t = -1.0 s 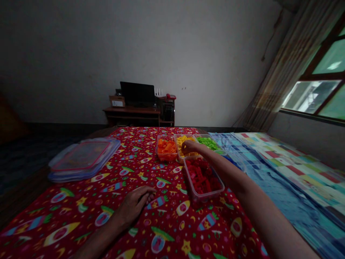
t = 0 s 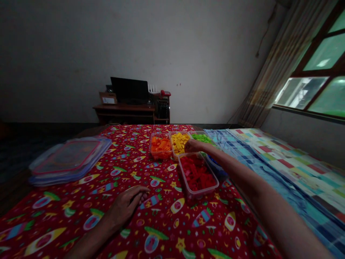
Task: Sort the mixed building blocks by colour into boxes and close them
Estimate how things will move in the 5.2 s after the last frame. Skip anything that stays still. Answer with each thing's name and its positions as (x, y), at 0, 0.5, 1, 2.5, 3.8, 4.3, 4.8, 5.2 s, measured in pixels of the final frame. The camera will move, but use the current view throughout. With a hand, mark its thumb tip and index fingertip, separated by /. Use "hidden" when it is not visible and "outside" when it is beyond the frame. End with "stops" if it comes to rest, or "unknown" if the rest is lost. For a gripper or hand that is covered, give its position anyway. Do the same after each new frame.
clear box of orange blocks: (161, 146) (161, 146) (161, 146) (163, 148) (150, 150) stops
left hand: (143, 193)/(150, 193) (154, 194)/(162, 193) (193, 195)/(192, 199) (159, 159)/(161, 154) (139, 156)/(140, 160) (142, 156)/(142, 157) (82, 171)/(82, 169) (78, 170)/(80, 168)
right hand: (190, 149)/(187, 151) (217, 153)/(217, 156) (222, 164)/(219, 164) (207, 167)/(205, 171) (168, 157)/(167, 156) (169, 156)/(168, 156) (165, 177)/(165, 180) (163, 202)/(165, 207)

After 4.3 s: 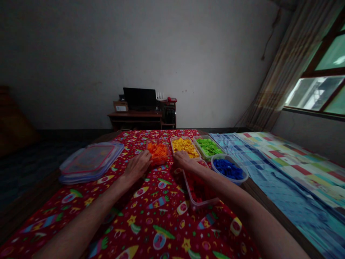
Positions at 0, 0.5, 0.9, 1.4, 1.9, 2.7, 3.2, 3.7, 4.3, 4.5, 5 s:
pink-rimmed rectangular lid: (90, 158) (90, 158) (87, 159) (86, 149) (101, 135) (194, 181) (184, 172) (140, 186) (145, 206) (141, 211) (141, 211)
small clear rectangular lid: hidden hidden hidden hidden (99, 131) (192, 175) (184, 166) (144, 178) (150, 196) (148, 198) (151, 200)
left hand: (150, 159)/(150, 160) (99, 172)/(100, 170) (96, 171)/(98, 169) (79, 153)/(79, 149) (84, 151)/(87, 151) (186, 193)/(187, 190) (174, 187)/(175, 184) (130, 210)/(143, 205) (145, 238)/(147, 226) (142, 239)/(149, 227) (140, 226)/(146, 208)
right hand: (175, 159)/(174, 159) (171, 179)/(171, 182) (169, 202)/(171, 207) (183, 209)/(186, 217) (188, 203)/(182, 197) (212, 181)/(208, 169) (203, 175)/(202, 159) (188, 188)/(181, 179) (185, 195)/(176, 187) (184, 197)/(175, 188) (179, 193)/(172, 194)

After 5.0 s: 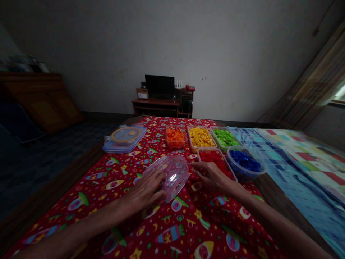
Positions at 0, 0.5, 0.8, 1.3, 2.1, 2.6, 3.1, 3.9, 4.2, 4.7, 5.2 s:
pink-rimmed rectangular lid: (168, 178) (168, 178) (168, 178) (168, 178) (168, 178) (168, 178) (168, 178) (173, 176) (177, 174) (225, 158) (219, 163)
small clear rectangular lid: (170, 174) (169, 170) (173, 148) (173, 134) (175, 132) stops
left hand: (161, 191)/(166, 180) (162, 168)/(162, 163) (162, 152)/(161, 152) (161, 124)/(164, 125) (165, 131)/(167, 129) (167, 134)/(169, 135) (167, 133)/(167, 138) unknown
right hand: (195, 172)/(189, 172) (185, 160)/(182, 161) (189, 137)/(182, 136) (186, 119)/(186, 128) (186, 130)/(184, 132) (180, 134)/(182, 130) (186, 133)/(184, 133) (185, 152)/(188, 160) (177, 149)/(176, 154) (235, 150)/(231, 146) (232, 153)/(225, 151)

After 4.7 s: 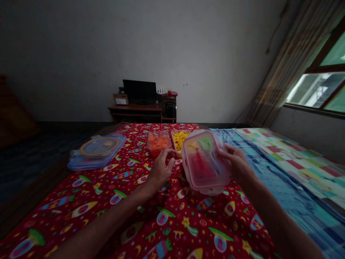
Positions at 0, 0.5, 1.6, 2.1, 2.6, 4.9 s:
pink-rimmed rectangular lid: (205, 161) (200, 167) (190, 173) (191, 173) (191, 173) (198, 171)
left hand: (176, 160)/(178, 155) (189, 170)/(187, 172) (178, 166)/(176, 169) (179, 167)/(181, 172) unknown
right hand: (215, 152)/(211, 149) (212, 155)/(207, 153) (202, 163)/(196, 161) (203, 166)/(201, 164) (206, 175)/(199, 172) (220, 166)/(217, 160)

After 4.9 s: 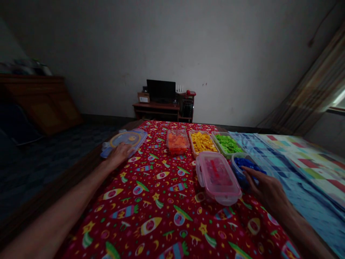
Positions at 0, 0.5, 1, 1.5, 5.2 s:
round yellow-rimmed lid: (126, 139) (158, 144) (200, 150) (262, 159) (250, 168)
blue-rimmed rectangular lid: (127, 143) (127, 143) (127, 143) (127, 143) (205, 132)
right hand: (245, 175)/(241, 168) (247, 177)/(241, 170) (265, 158)/(259, 147) (277, 158)/(268, 157) (220, 139)/(216, 136)

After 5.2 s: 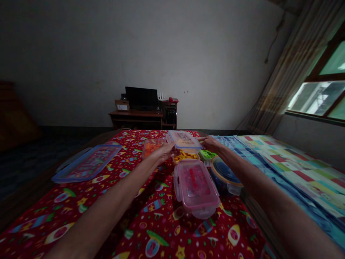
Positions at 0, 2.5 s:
blue-rimmed rectangular lid: (184, 140) (184, 149)
left hand: (176, 142)/(178, 145) (177, 158)/(175, 163)

